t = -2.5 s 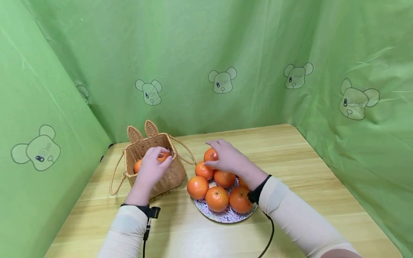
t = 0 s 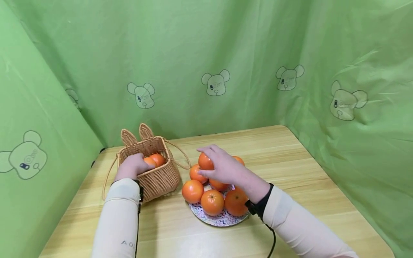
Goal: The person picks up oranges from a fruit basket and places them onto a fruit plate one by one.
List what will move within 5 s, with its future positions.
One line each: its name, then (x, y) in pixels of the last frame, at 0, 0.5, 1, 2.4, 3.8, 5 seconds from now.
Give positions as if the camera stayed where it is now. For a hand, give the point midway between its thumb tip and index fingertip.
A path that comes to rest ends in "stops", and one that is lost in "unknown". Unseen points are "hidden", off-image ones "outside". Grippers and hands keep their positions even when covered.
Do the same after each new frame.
orange: (148, 164) (153, 144) (197, 156) (202, 180) (206, 180) (206, 180)
left hand: (152, 161) (156, 144) (198, 156) (176, 167) (155, 151) unknown
right hand: (199, 160) (196, 156) (197, 153) (200, 177) (198, 163) (203, 161)

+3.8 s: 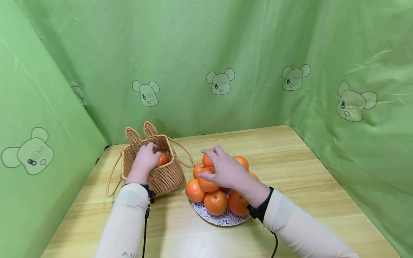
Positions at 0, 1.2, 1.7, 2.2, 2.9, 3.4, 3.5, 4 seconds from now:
orange: (161, 160) hidden hidden (162, 161) (177, 145) (219, 158) (222, 157) hidden
right hand: (202, 162) (207, 160) (207, 161) (209, 159) (209, 152) (212, 156) (215, 154) unknown

